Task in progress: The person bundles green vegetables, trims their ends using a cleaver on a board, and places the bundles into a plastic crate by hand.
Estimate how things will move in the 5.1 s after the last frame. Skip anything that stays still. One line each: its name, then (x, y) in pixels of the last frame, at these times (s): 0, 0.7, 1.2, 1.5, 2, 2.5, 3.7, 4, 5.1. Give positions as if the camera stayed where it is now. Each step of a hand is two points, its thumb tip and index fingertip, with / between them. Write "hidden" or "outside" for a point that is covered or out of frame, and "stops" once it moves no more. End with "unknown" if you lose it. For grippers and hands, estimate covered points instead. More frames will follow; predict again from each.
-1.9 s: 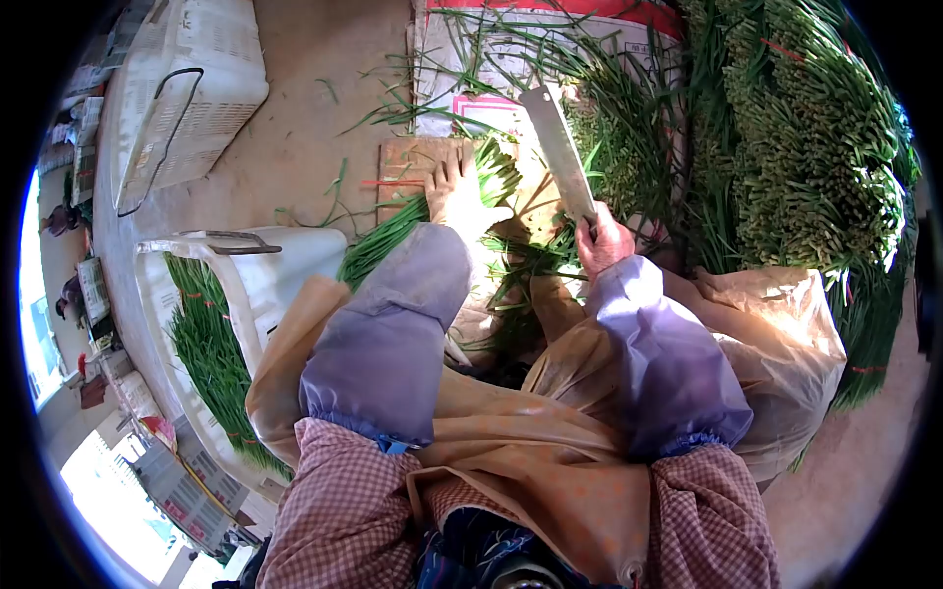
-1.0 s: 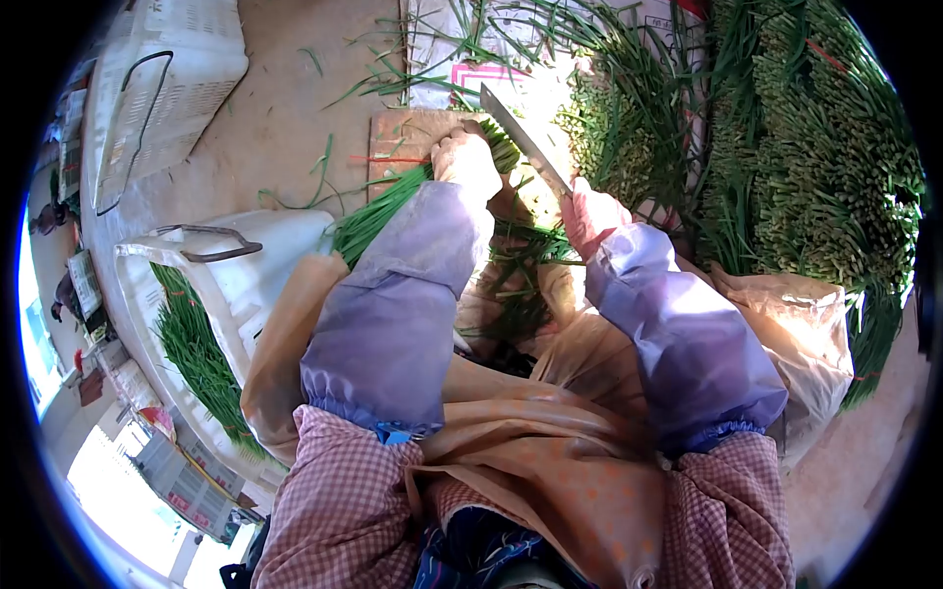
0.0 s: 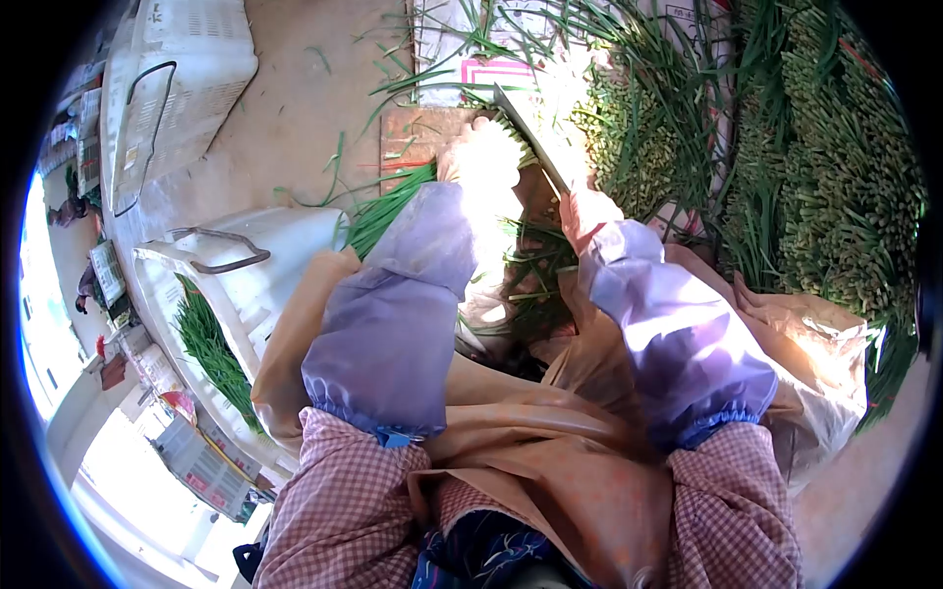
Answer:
steel cleaver: (530, 140) (656, 127) (655, 149) stops
tied bundle of green chives: (413, 191) (474, 189) (445, 518) (423, 532) outside outside (485, 566) outside (221, 560)
left hand: (503, 168)/(495, 155) (518, 191)/(479, 116) outside/(333, 531) outside/(316, 541) outside/(485, 567) outside/(542, 585) (498, 583)/(503, 534) outside (187, 586)/(156, 545)
right hand: (579, 181)/(584, 181) (624, 182)/(672, 128) (479, 470)/(524, 394) (500, 490)/(452, 465) outside outside (661, 473)/(677, 440) (557, 424)/(558, 354) (455, 452)/(425, 405)

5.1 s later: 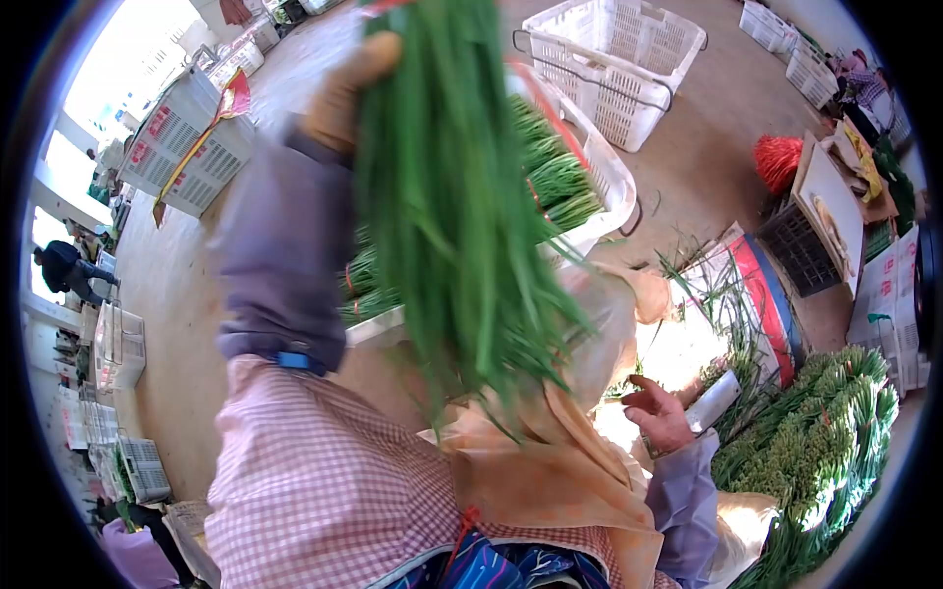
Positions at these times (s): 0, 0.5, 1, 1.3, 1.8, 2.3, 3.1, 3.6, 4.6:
tied bundle of green chives: (449, 184) (500, 223) (508, 212) (513, 198) (534, 191) (525, 232) stops
tied bundle of green chives: hidden hidden hidden hidden (822, 534) (818, 534) (664, 362) (658, 358) (680, 361)
left hand: (387, 39)/(473, 33) (521, 217)/(509, 174) (571, 232)/(556, 191) (553, 219)/(547, 179) (569, 199)/(559, 159) (714, 412)/(732, 381) (515, 410)/(566, 346) (653, 361)/(655, 311) (647, 342)/(659, 319)
right hand: (626, 414)/(631, 379) (608, 447)/(618, 427) (601, 438)/(610, 423) (607, 436)/(617, 420) (797, 529)/(813, 519) (797, 531)/(831, 523) (596, 413)/(587, 393) (673, 390)/(679, 365) (647, 435)/(661, 420)

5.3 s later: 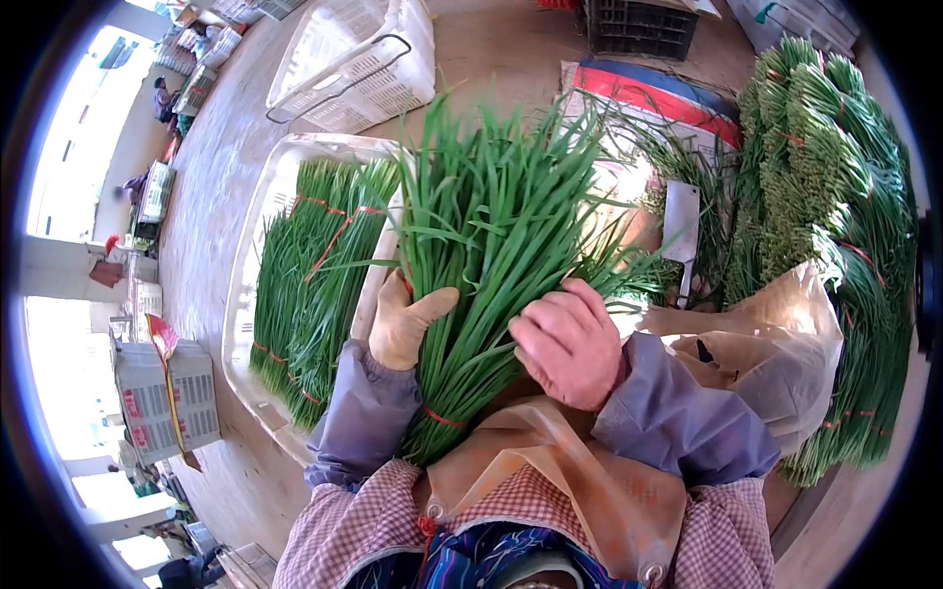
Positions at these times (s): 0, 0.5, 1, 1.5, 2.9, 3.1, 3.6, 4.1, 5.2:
tied bundle of green chives: (479, 280) (477, 283) (472, 287) (484, 288) (487, 282) (499, 280) (478, 297) (470, 288) (479, 305)
left hand: (456, 292)/(455, 260) (466, 298)/(464, 267) (471, 302)/(463, 274) (477, 300)/(465, 262) (491, 306)/(472, 267) (502, 309)/(474, 245) (458, 293)/(445, 248) (465, 301)/(452, 256) (458, 308)/(442, 255)
right hand: (519, 355)/(515, 327) (509, 319)/(503, 295) (505, 216)/(511, 211) (526, 226)/(526, 213) (502, 158)/(505, 160) (644, 115)/(646, 108) (524, 368)/(530, 317) (507, 301)/(501, 278) (528, 378)/(537, 347)

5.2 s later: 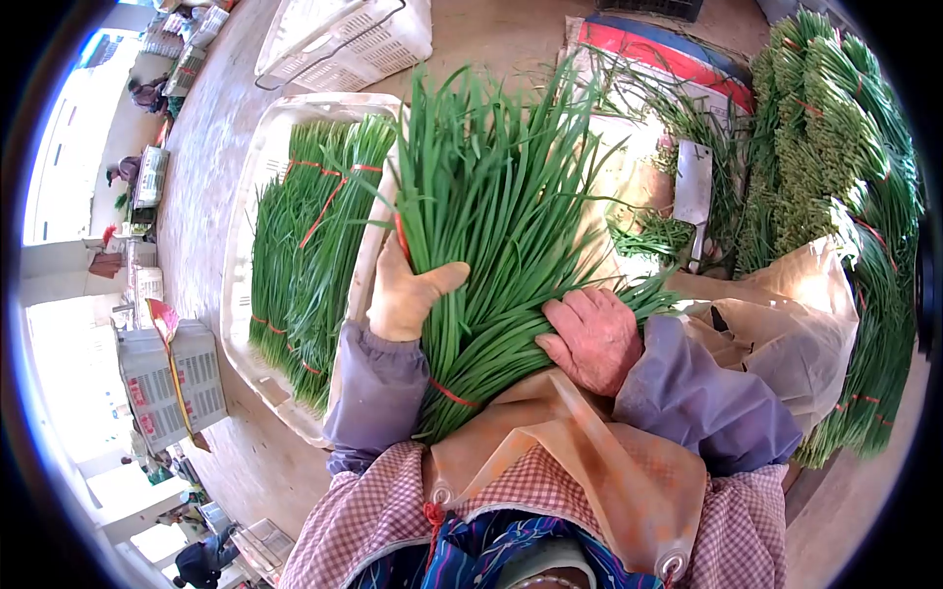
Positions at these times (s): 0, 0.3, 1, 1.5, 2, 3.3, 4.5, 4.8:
tied bundle of green chives: (486, 265) (484, 262) (440, 223) (562, 248) (563, 259) (553, 215) (576, 214) (581, 205)
left hand: (463, 268)/(444, 211) (465, 270)/(457, 214) (420, 244)/(408, 192) (459, 364)/(435, 204) (477, 338)/(493, 249) (530, 272)/(551, 162) (581, 262)/(573, 156) (603, 260)/(598, 170)
right hand: (540, 345)/(550, 311) (530, 336)/(523, 282) (531, 323)/(520, 241) (533, 264)/(524, 227) (776, 175)/(772, 160) (617, 321)/(607, 251) (882, 163)/(881, 132) (598, 247)/(605, 215)

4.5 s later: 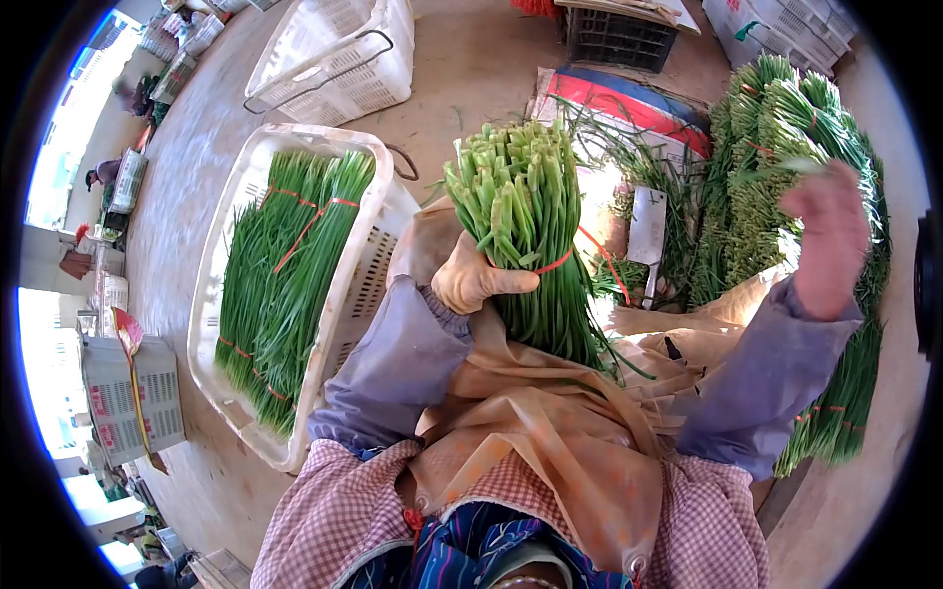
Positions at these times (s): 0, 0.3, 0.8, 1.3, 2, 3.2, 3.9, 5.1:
tied bundle of green chives: (533, 250) (537, 241) (533, 242) (545, 248) (548, 236) (558, 251) (562, 243) (584, 245)
left hand: (537, 291)/(533, 200) (555, 288)/(553, 212) (556, 286)/(556, 213) (554, 281)/(551, 202) (565, 286)/(553, 211) (571, 298)/(564, 217) (571, 294)/(563, 217) (570, 288)/(587, 222)
right hand: (813, 186)/(813, 159) (551, 275)/(557, 248) (549, 260)/(565, 237) (697, 214)/(709, 177) (577, 226)/(584, 223) (831, 270)/(825, 287) (602, 258)/(611, 243) (640, 239)/(633, 221)

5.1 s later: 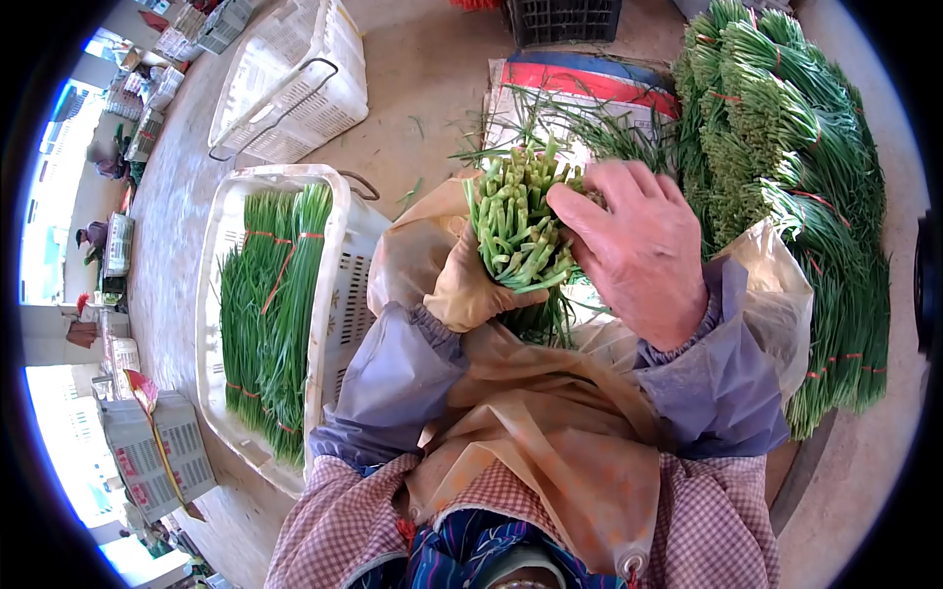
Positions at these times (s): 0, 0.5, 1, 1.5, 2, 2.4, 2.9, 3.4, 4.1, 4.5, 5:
steel cleaver: (625, 199) (625, 199) (625, 199) (625, 202) (613, 177) (565, 186) (563, 192) (559, 198) (541, 192) (609, 211) (617, 205)
tied bundle of green chives: (526, 243) (545, 247) (515, 208) (484, 223) (484, 221) (474, 227) (476, 223) (480, 219) (475, 220) (480, 226) (532, 153)
left hand: (520, 289)/(534, 215) (534, 280)/(548, 231) (536, 217)/(507, 157) (528, 240)/(512, 185) (549, 229)/(530, 174) (546, 224)/(525, 191) (543, 224)/(526, 191) (543, 222)/(529, 194) (541, 223)/(528, 194) (524, 238)/(510, 192) (559, 154)/(525, 97)
right hand: (582, 226)/(568, 209) (730, 122)/(706, 109) (517, 211)/(495, 209) (634, 255)/(649, 233) (608, 225)/(609, 222) (582, 230)/(589, 235) (580, 230)/(590, 236) (578, 230)/(584, 233) (560, 224)/(566, 226) (609, 237)/(622, 234) (537, 223)/(567, 138)

